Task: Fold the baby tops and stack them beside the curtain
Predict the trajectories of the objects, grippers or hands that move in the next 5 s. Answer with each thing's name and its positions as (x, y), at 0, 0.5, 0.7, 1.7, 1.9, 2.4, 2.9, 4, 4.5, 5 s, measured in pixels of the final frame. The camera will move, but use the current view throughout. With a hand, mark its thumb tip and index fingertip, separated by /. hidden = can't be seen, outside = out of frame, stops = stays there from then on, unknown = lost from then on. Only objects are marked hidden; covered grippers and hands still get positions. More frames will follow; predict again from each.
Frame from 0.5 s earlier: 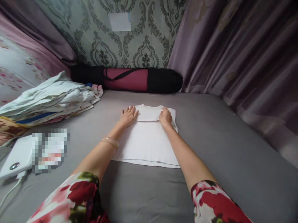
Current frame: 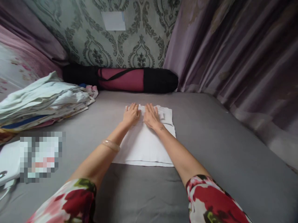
left hand: (139, 111)/(137, 106) (139, 114)/(133, 109) (135, 114)/(130, 109) (144, 110)/(140, 105) (138, 111)/(133, 106) (144, 118)/(142, 111) (146, 125)/(145, 117) (128, 154)/(134, 148) (131, 146)/(132, 133) (149, 167)/(147, 163)
right hand: (147, 114)/(147, 106) (146, 117)/(148, 110) (153, 117)/(157, 111) (154, 110)/(156, 105) (158, 110)/(161, 105) (152, 118)/(150, 112) (148, 125)/(146, 117) (174, 163)/(166, 157) (170, 147)/(170, 135) (156, 168)/(153, 151)

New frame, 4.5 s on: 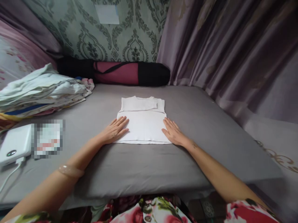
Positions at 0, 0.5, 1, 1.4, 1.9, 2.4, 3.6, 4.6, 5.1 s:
white long-sleeved baby top: (142, 120) (142, 120) (142, 118) (142, 118) (143, 114) (144, 109) (143, 106) stops
left hand: (128, 130)/(129, 120) (144, 143)/(142, 142) (143, 138)/(141, 141) (130, 139)/(135, 139) (116, 128)/(117, 129) (119, 101)/(120, 104) (124, 96)/(121, 100) (142, 106)/(142, 101) (143, 106)/(142, 101)
right hand: (162, 130)/(163, 121) (149, 143)/(148, 132) (147, 145)/(148, 141) (169, 139)/(164, 140) (172, 131)/(168, 130) (167, 103)/(166, 104) (163, 101)/(164, 105) (143, 107)/(143, 101) (144, 105)/(144, 100)

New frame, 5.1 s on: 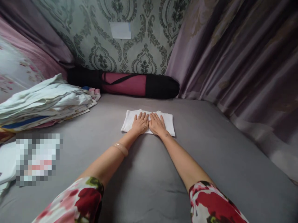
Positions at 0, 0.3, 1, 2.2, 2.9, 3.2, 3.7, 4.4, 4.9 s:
left hand: (149, 122)/(148, 115) (148, 119)/(146, 113) (143, 119)/(139, 113) (132, 121)/(130, 116) (127, 122)/(130, 117) (126, 120)/(128, 117) (124, 118)/(126, 114) (139, 122)/(138, 115) (145, 121)/(142, 115)
right hand: (150, 121)/(150, 115) (151, 120)/(151, 113) (156, 121)/(158, 115) (155, 117)/(158, 113) (136, 116)/(138, 111) (135, 116)/(138, 111) (128, 116)/(130, 111) (149, 121)/(153, 114) (156, 120)/(160, 114)

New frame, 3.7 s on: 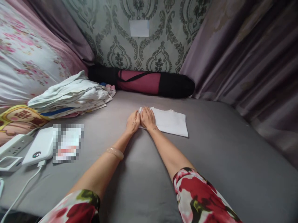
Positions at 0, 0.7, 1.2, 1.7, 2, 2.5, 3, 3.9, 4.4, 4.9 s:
white long-sleeved baby top: (163, 122) (163, 122) (163, 122) (163, 122) (163, 122) (163, 122) (163, 120) (168, 132) (162, 136) (162, 136)
left hand: (138, 114)/(140, 111) (152, 119)/(151, 112) (158, 119)/(155, 112) (152, 114)/(149, 110) (158, 114)/(156, 109) (149, 110)/(149, 108) (147, 111)/(146, 110) (142, 124)/(143, 122) (134, 141)/(141, 139) (157, 134)/(157, 125)
right hand: (142, 112)/(143, 108) (162, 119)/(166, 112) (169, 119)/(173, 113) (174, 118)/(179, 114) (169, 116)/(169, 111) (176, 114)/(175, 109) (180, 116)/(178, 115) (193, 137)/(189, 135) (192, 149)/(184, 147) (168, 136)/(166, 125)

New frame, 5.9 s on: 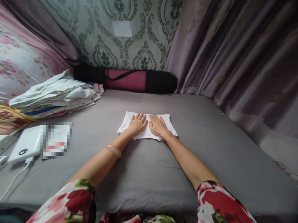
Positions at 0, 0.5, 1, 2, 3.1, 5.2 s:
white long-sleeved baby top: (148, 126) (148, 126) (148, 126) (148, 126) (148, 126) (155, 123)
left hand: (147, 121)/(145, 116) (139, 118)/(137, 114) (135, 119)/(132, 114) (134, 127)/(130, 120) (138, 119)/(137, 115) (145, 105)/(143, 106)
right hand: (150, 122)/(150, 116) (159, 120)/(160, 115) (163, 121)/(165, 116) (142, 130)/(142, 122) (151, 120)/(154, 114) (174, 123)/(175, 123)

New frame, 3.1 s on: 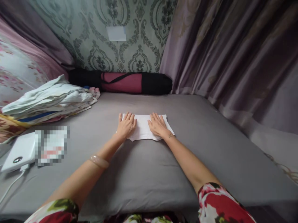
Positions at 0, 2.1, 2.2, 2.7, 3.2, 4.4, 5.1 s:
white long-sleeved baby top: (144, 127) (152, 122) (160, 121) (215, 129) (216, 131) (213, 129) (213, 129)
left hand: (135, 120)/(134, 116) (141, 105)/(139, 107) (151, 104)/(149, 105) (200, 119)/(200, 120) (200, 124)/(199, 125) (158, 128)/(154, 132) (123, 126)/(120, 125)
right hand: (149, 120)/(151, 114) (170, 122)/(172, 122) (179, 122)/(180, 122) (234, 125)/(233, 125) (240, 127)/(238, 127) (193, 123)/(192, 118) (188, 118)/(188, 116)

